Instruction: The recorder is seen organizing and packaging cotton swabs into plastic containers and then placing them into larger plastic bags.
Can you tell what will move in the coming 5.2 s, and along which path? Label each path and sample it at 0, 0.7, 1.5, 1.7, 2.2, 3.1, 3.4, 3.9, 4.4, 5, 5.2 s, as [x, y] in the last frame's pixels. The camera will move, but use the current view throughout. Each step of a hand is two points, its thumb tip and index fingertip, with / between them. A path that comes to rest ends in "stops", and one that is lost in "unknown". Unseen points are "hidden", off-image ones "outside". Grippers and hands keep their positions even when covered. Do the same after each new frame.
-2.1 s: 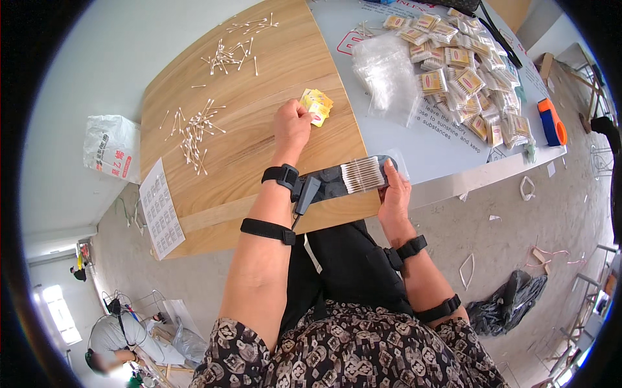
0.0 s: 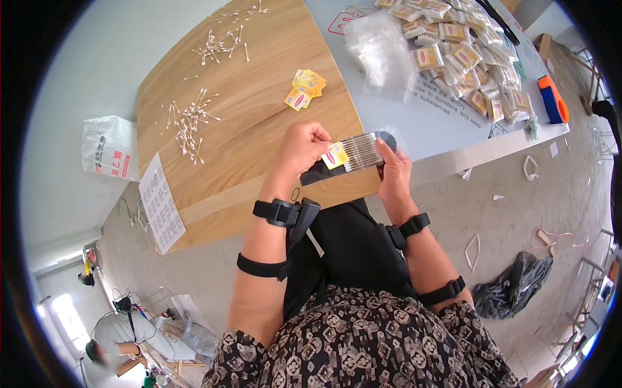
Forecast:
yellow label card: [335, 155] [359, 153] stops
bunch of cotton swabs: hidden hidden hidden hidden [217, 154] [223, 198] [221, 196] [222, 193] [214, 184] stops
left hand: [331, 146]/[329, 143] [353, 144]/[345, 136] [303, 143]/[292, 136] [220, 153]/[205, 151] [227, 164]/[225, 164] [231, 163]/[226, 163] [206, 146]/[202, 145] [239, 156]/[233, 159] [198, 151]/[199, 157] [220, 157]/[218, 163] [210, 154]/[207, 160]
right hand: [379, 139]/[376, 141] [378, 140]/[375, 142] [411, 148]/[407, 147] [428, 155]/[426, 151] [286, 193]/[286, 188] [276, 177]/[276, 173] stops

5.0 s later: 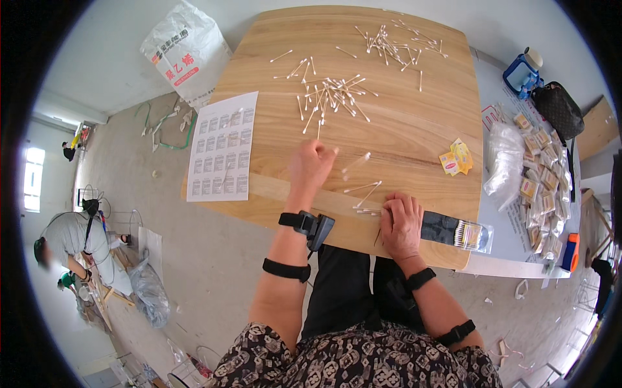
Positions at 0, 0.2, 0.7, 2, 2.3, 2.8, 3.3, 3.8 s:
bunch of cotton swabs: [366, 203] [366, 203] [366, 203] [366, 203] [366, 203] [366, 203] [366, 203] [399, 204]
left hand: [332, 151]/[323, 153] [318, 139]/[310, 141] [337, 113]/[329, 115] [300, 117]/[292, 118] [287, 115]/[283, 115] [284, 108]/[278, 105] [337, 142]/[333, 145] [383, 203]/[380, 176]
right hand: [386, 210]/[389, 207] [384, 211]/[386, 207] [384, 211]/[388, 208] [384, 211]/[387, 209] [384, 212]/[386, 208] [383, 212]/[386, 209] [383, 210]/[387, 206] [406, 205]/[410, 200]

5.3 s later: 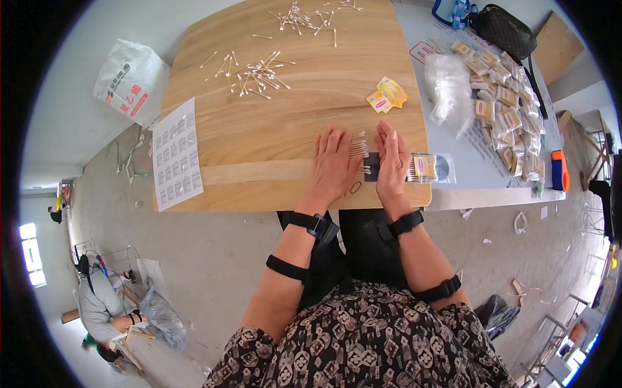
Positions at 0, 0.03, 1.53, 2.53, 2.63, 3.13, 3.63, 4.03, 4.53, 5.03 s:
bunch of cotton swabs: [355, 152] [356, 154] [365, 166] [382, 166] [381, 165] [382, 167] [384, 167] [386, 167] [391, 167] [401, 167]
left hand: [356, 154]/[347, 131] [357, 158]/[349, 135] [370, 182]/[357, 144] [366, 152]/[350, 127] [370, 155]/[353, 127] unknown
right hand: [394, 132]/[383, 122] [395, 133]/[384, 124] [392, 144]/[387, 132] [407, 146]/[399, 134] [404, 149]/[405, 135] [391, 180]/[388, 157] [392, 180]/[388, 157] [382, 194]/[389, 157] [407, 182]/[426, 151] [416, 174]/[435, 150]

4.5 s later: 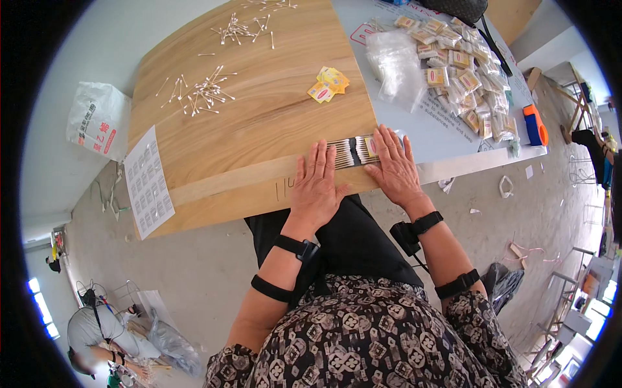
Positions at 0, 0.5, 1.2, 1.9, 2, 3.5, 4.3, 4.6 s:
clear plastic bag of cotton swabs: [371, 147] [371, 147] [390, 142] [386, 145] stops
bunch of cotton swabs: [339, 154] [346, 153] [350, 153] [363, 150] [366, 149] hidden hidden hidden
bunch of cotton swabs: hidden hidden hidden hidden hidden [216, 95] [245, 130] [267, 166]
left hand: [349, 183]/[330, 147] [360, 171]/[340, 139] [338, 138]/[326, 120] [346, 132]/[338, 119] [349, 134]/[341, 120] [246, 109]/[226, 98] [260, 153]/[251, 152] [265, 172]/[259, 161]
right hand: [366, 166]/[378, 131] [374, 156]/[388, 128] [383, 133]/[380, 135] [392, 131]/[385, 136] [392, 131]/[386, 138] [290, 186]/[284, 179] [263, 140]/[252, 127] [276, 124]/[267, 110]

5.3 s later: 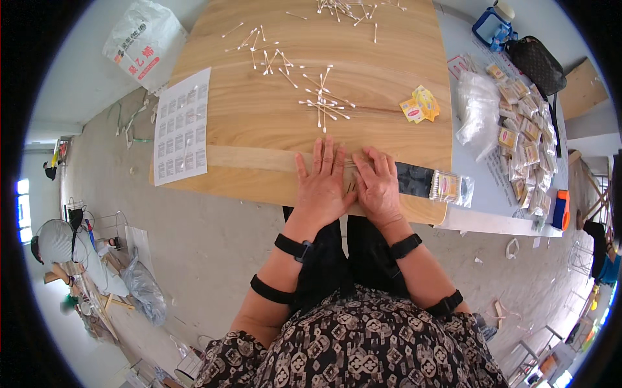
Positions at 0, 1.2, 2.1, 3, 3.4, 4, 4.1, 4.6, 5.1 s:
left hand: [353, 188]/[340, 146] [318, 145]/[311, 143] [320, 141]/[317, 131] [338, 133]/[334, 135] [339, 157]/[335, 153] [321, 140]/[318, 132] [333, 145]/[332, 140] [332, 104]/[335, 94] [340, 140]/[342, 138]
right hand: [360, 175]/[358, 158] [355, 166]/[361, 147] [357, 179]/[361, 173] [357, 180]/[363, 175] [357, 181]/[363, 176] [375, 152]/[381, 149] [379, 133]/[388, 129] [371, 157]/[374, 154] [369, 155]/[375, 143]

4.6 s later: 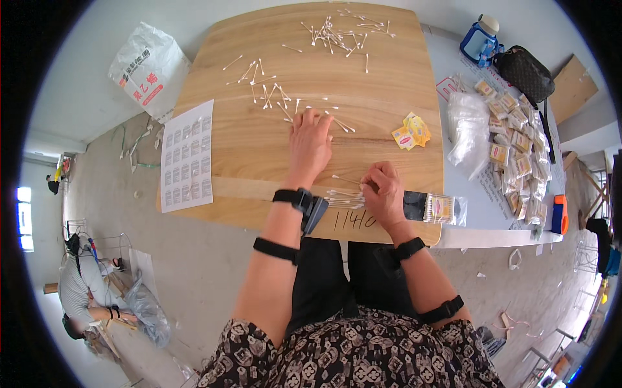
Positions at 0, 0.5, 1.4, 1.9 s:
bunch of cotton swabs: [346, 197] [347, 196] [354, 195] [360, 198]
left hand: [328, 135]/[331, 126] [337, 169]/[338, 167] [344, 190]/[343, 179] [370, 209]/[350, 173]
right hand: [367, 184]/[369, 182] [364, 183]/[370, 171] [379, 171]/[380, 165] [387, 186]/[382, 177]

